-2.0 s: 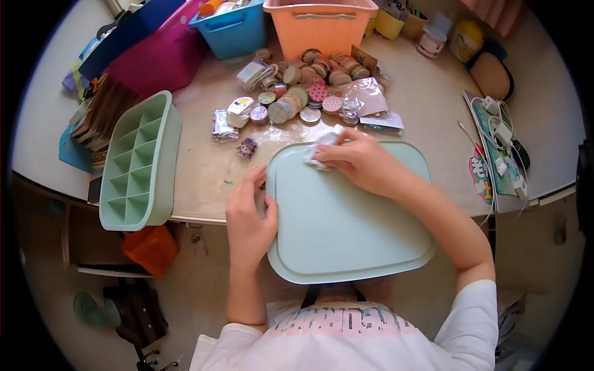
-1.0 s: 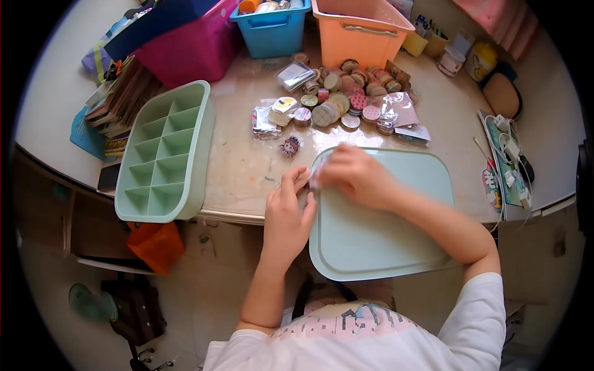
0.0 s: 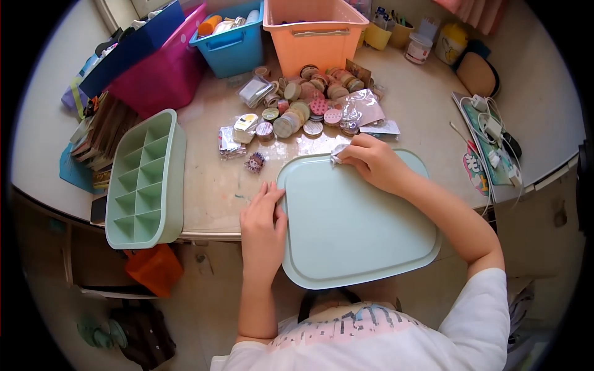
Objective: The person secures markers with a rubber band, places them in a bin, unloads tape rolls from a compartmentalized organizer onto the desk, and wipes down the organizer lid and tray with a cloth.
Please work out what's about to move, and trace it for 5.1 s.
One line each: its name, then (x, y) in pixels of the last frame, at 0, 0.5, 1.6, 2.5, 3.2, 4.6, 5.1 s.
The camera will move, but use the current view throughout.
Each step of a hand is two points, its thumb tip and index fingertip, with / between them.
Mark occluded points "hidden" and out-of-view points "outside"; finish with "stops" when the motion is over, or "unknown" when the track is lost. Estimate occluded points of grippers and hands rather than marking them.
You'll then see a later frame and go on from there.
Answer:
white wiping cloth: (339, 153) (347, 155) (403, 149) (422, 164) (410, 153) (278, 178) (283, 203)
left hand: (276, 209)/(276, 188) (352, 249)/(329, 190) (352, 245)/(332, 191) unknown
right hand: (344, 161)/(339, 158) (361, 160)/(351, 160) (408, 156)/(407, 151) (423, 169)/(424, 169) (416, 158)/(416, 158) (287, 183)/(283, 183) (297, 228)/(289, 225)

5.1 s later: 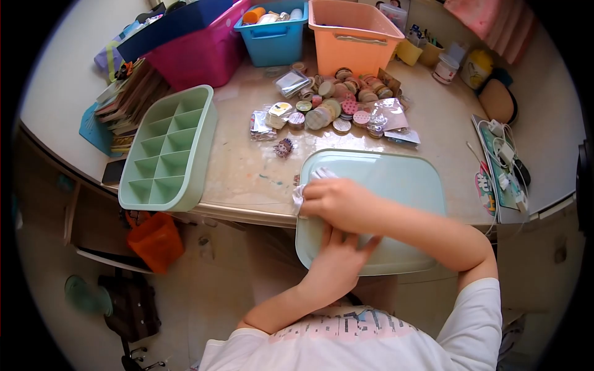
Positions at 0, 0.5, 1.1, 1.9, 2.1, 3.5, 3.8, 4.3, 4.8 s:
pale green plastic lid: (370, 212) (371, 204) stops
white wiping cloth: (306, 188) (298, 201) (298, 192) (329, 226) (352, 238) (439, 226) (440, 207) (421, 149) (425, 157)
left hand: (351, 266)/(380, 231) (377, 268)/(379, 237) (369, 264)/(370, 251) (310, 187)/(321, 171) (316, 191)/(325, 176) (348, 213)/(335, 179) stops
right hand: (316, 213)/(309, 210) (319, 211)/(307, 215) (310, 204)/(306, 204) (331, 262)/(322, 256) (345, 268)/(339, 258) (443, 231)/(445, 226) (446, 215)/(446, 206) (425, 149)/(420, 145) (433, 164)/(427, 159)

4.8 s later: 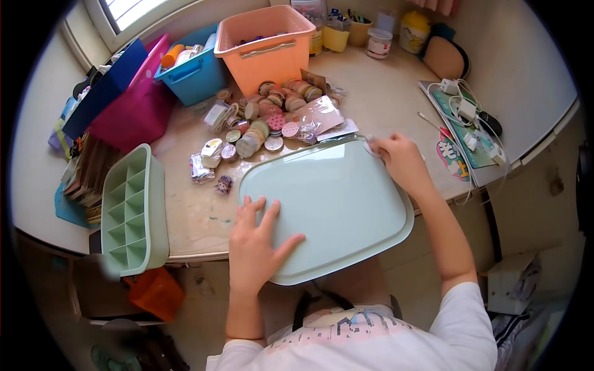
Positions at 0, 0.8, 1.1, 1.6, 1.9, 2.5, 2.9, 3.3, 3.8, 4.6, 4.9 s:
pale green plastic lid: (324, 209) (325, 207) (284, 213) (284, 214) (284, 214) (284, 214) (284, 214) (288, 213) (290, 213) (286, 217) (287, 218)
white wiping cloth: (370, 147) (353, 136) (308, 151) (276, 201) (291, 200) (227, 262) (350, 255) (437, 227) (431, 137) (426, 114) (429, 115)
white digital timer: hidden hidden (48, 191) (61, 173) (66, 169) (163, 222) (296, 220) (404, 192) (416, 106) (423, 89) (426, 88)
left hand: (296, 236)/(273, 204) (317, 262)/(295, 218) (274, 284)/(272, 243) (69, 170)/(53, 182) (74, 165)/(63, 181) (226, 252)/(145, 225) (285, 267)/(234, 226) (263, 246)/(255, 225) (269, 243)/(259, 220) (265, 259)/(255, 232) (266, 265)/(257, 236)
right hand: (381, 151)/(373, 148) (364, 143)/(355, 141) (317, 153)/(310, 151) (290, 201)/(276, 197) (305, 202)/(288, 189) (197, 250)/(192, 211) (315, 254)/(305, 207) (413, 223)/(402, 185) (421, 111)/(429, 106) (423, 96)/(432, 94) (423, 102)/(428, 97)

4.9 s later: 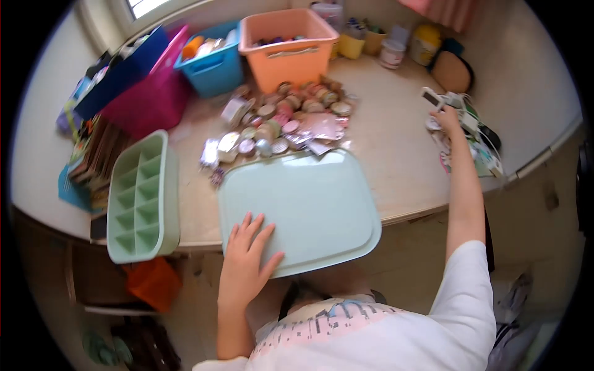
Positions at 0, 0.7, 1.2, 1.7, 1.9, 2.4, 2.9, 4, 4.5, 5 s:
pale green plastic lid: (299, 212) (298, 213) (315, 225) (318, 223) (315, 223) (311, 226) (305, 225) (308, 207) stops
white wiping cloth: (433, 125) (320, 221) (340, 163) (356, 169) (319, 172) (254, 179) (234, 195) (297, 247) (392, 221) (369, 167)
left hand: (279, 255)/(274, 226) (265, 274)/(267, 227) (283, 284)/(290, 246) (287, 284)/(290, 244) (288, 286)/(290, 245) (284, 282)/(256, 243) (288, 286)/(205, 236) (274, 266)/(269, 226) (273, 261)/(270, 226) (265, 263)/(269, 228)
right hand: (428, 112)/(433, 108) (323, 236)/(310, 228) (345, 180)/(329, 168) (364, 170)/(356, 163) (331, 175)/(329, 173) (263, 177)/(259, 173) (240, 211)/(239, 209) (294, 282)/(282, 272) (392, 231)/(391, 227) (374, 166)/(372, 164)

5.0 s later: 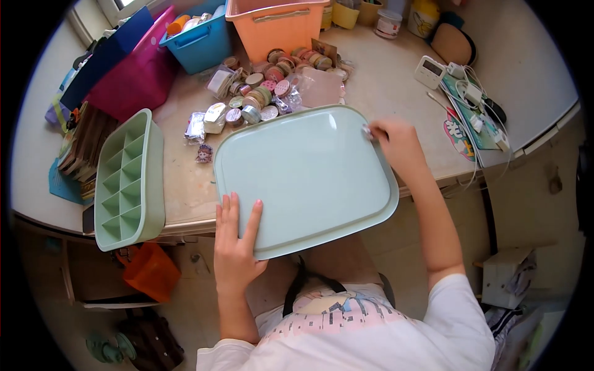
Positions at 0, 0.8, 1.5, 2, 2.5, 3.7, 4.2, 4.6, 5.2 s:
pale green plastic lid: (305, 182) (312, 194) (318, 188) (315, 185) (314, 189) (318, 189) (314, 190) (312, 189) (315, 180)
white wiping cloth: (369, 133) (367, 154) (358, 146) (375, 209) (359, 167) (373, 201) (368, 184) (383, 184) (325, 204)
left hand: (257, 243)/(259, 202) (280, 254)/(270, 220) (295, 251)/(291, 200) stops
right hand: (374, 131)/(372, 129) (370, 175)/(359, 160) (372, 158)/(354, 146) (380, 229)/(368, 222) (367, 181)/(356, 171) (377, 197)/(378, 188) (377, 199)/(370, 187) (394, 204)/(385, 192) (340, 222)/(330, 213)

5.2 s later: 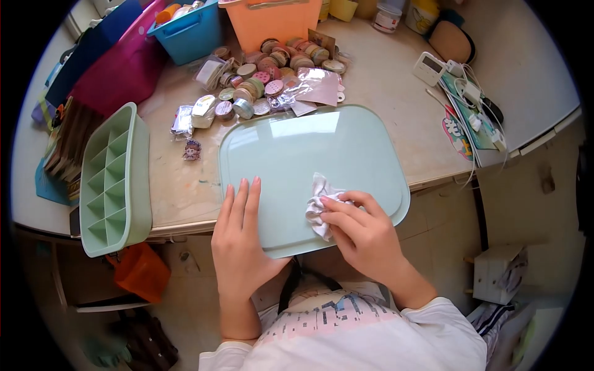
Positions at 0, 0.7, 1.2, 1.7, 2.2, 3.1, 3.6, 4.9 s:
pale green plastic lid: (314, 180) (311, 177) (308, 179) (309, 178) (305, 179) (299, 179) (307, 181) (303, 182)
white wiping cloth: (324, 206) (251, 225) (300, 198) (339, 171) (248, 221) (239, 182) (234, 141) (253, 143)
left hand: (287, 237)/(254, 179) (280, 240)/(217, 181) (286, 239)/(201, 191) (279, 233)/(220, 185) (269, 225)/(220, 190) (267, 224)/(219, 197) (263, 217)/(229, 198) (268, 221)/(208, 207)
right hand: (340, 224)/(330, 216) (276, 239)/(264, 232) (316, 210)/(305, 194) (351, 176)/(340, 165) (271, 234)/(251, 224) (256, 193)/(236, 187) (254, 151)/(237, 142) (266, 154)/(247, 140)

